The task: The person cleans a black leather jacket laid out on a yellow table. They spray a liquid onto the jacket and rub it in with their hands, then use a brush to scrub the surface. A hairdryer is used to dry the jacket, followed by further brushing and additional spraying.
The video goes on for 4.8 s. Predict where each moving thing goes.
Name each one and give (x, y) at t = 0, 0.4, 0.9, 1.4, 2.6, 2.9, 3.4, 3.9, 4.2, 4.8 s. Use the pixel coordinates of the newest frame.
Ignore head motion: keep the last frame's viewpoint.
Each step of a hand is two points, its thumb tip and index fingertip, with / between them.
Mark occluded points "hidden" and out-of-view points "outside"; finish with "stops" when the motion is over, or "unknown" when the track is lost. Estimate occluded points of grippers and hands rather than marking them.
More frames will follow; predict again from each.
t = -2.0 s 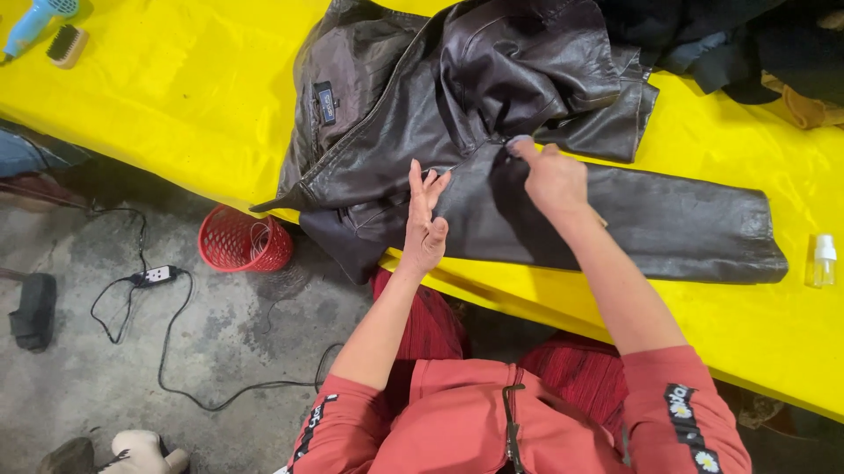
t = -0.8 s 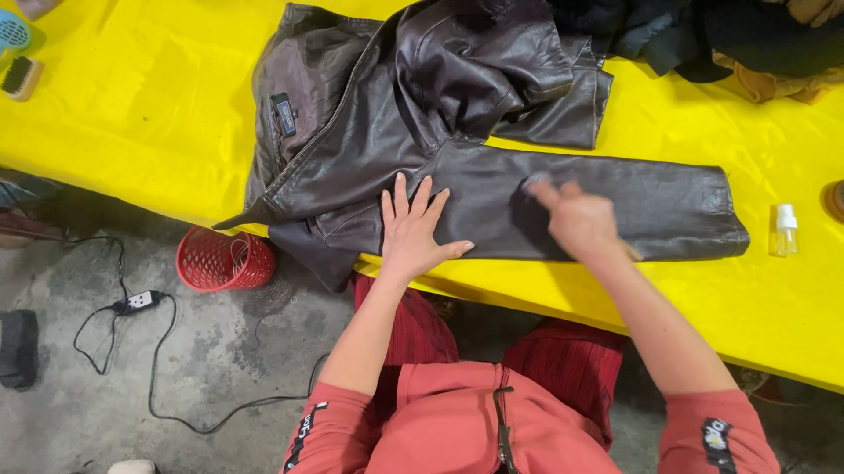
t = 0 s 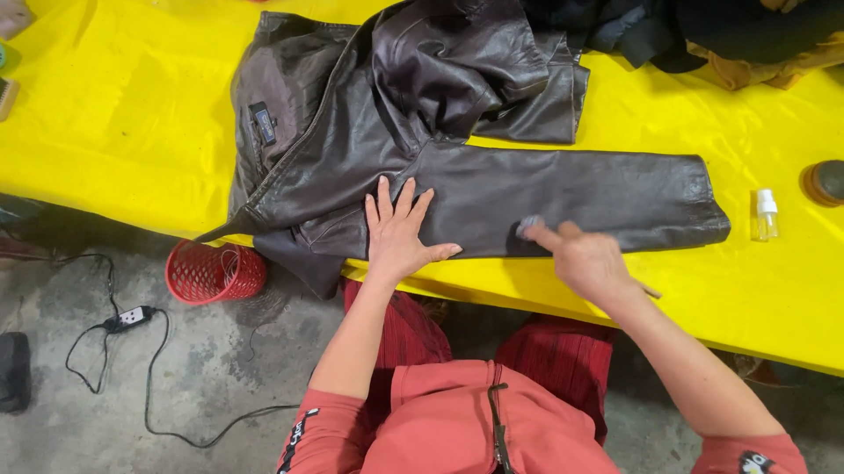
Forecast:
small clear spray bottle with white cap: (765, 216) (765, 216) (765, 216) (765, 216) (591, 180) (585, 162) (601, 149) (583, 155) (554, 160) (524, 148)
applicator brush with long wooden handle: (538, 233) (745, 159) (843, 183) (836, 182) (822, 252) stops
left hand: (458, 253)/(430, 193) (458, 248)/(430, 192) (457, 247)/(429, 193) (456, 248)/(430, 194) (458, 253)/(432, 195) (458, 253)/(432, 196) (436, 228)/(421, 201) (475, 216)/(455, 155) (476, 227)/(454, 155) (476, 228)/(456, 158)
right hand: (562, 242)/(534, 229) (751, 202)/(729, 160) outside (823, 215)/outside (576, 193)/(578, 165) (566, 173)/(567, 147) (588, 149)/(597, 126) (562, 161)/(570, 133) (538, 164)/(537, 141) (515, 156)/(519, 133)

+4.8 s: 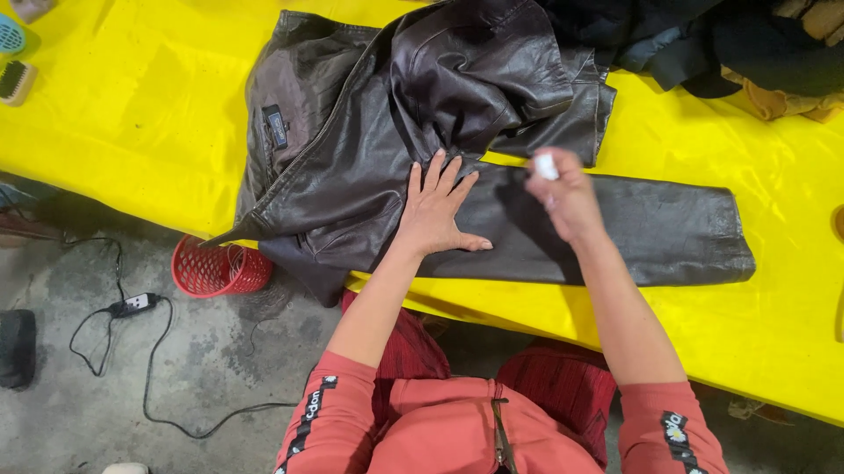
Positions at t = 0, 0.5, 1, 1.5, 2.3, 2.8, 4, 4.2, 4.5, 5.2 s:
small clear spray bottle with white cap: (546, 170) (591, 167) (633, 179) (549, 193) (624, 179) (610, 184) (622, 176) (605, 209) (635, 219) (634, 217)
left hand: (490, 250)/(474, 175) (489, 250)/(473, 174) (488, 251)/(473, 175) (490, 250)/(473, 175) (490, 249)/(473, 174) (489, 248)/(473, 175) (490, 236)/(474, 174) (490, 238)/(475, 175) (488, 226)/(477, 179) (539, 334)/(537, 267)
right hand: (535, 176)/(541, 152) (575, 170)/(589, 148) (615, 181)/(621, 155) (539, 199)/(542, 170) (608, 179)/(618, 153) (592, 191)/(591, 170) (603, 180)/(615, 156) (594, 212)/(598, 188) (621, 223)/(630, 201) (621, 224)/(633, 199)

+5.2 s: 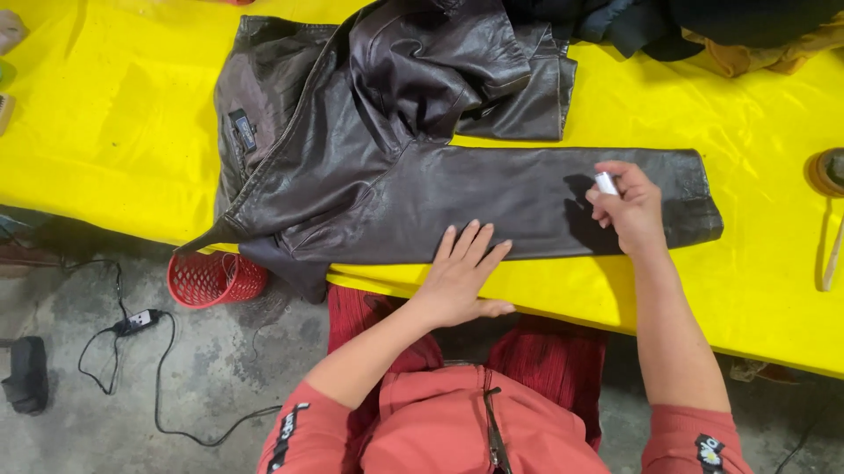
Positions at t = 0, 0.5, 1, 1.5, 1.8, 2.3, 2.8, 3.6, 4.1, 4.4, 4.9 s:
small clear spray bottle with white cap: (607, 187) (555, 212) (559, 160) (538, 161) (480, 210) (486, 187) (484, 179) (430, 197) (480, 160) (489, 207) (600, 213)
left hand: (514, 310)/(508, 244) (498, 306)/(505, 248) (499, 304)/(506, 248) (490, 299)/(480, 256) (487, 299)/(479, 259) (485, 304)/(478, 248) (482, 302)/(479, 252) (463, 295)/(457, 262) stops
right hand: (591, 194)/(600, 168) (542, 218)/(535, 198) (537, 170)/(544, 148) (523, 163)/(526, 143) (473, 208)/(466, 198) (480, 189)/(476, 170) (474, 186)/(474, 161) (425, 199)/(411, 182) (462, 170)/(464, 149) (478, 219)/(474, 191) (582, 226)/(588, 196)

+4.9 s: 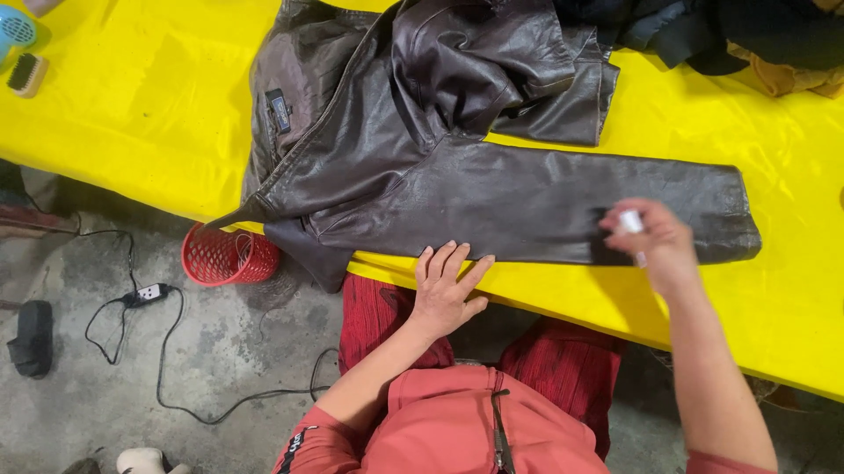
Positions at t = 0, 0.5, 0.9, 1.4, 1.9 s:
small clear spray bottle with white cap: (632, 225) (604, 201) (571, 181) (593, 228) (592, 193)
left hand: (482, 291)/(489, 258) (540, 315)/(556, 254) (539, 316)/(557, 256) (543, 319)/(561, 261) (543, 319)/(564, 261)
right hand: (611, 237)/(620, 206) (602, 204)/(598, 177) (561, 190)/(560, 163) (579, 234)/(583, 205) (582, 199)/(587, 171)

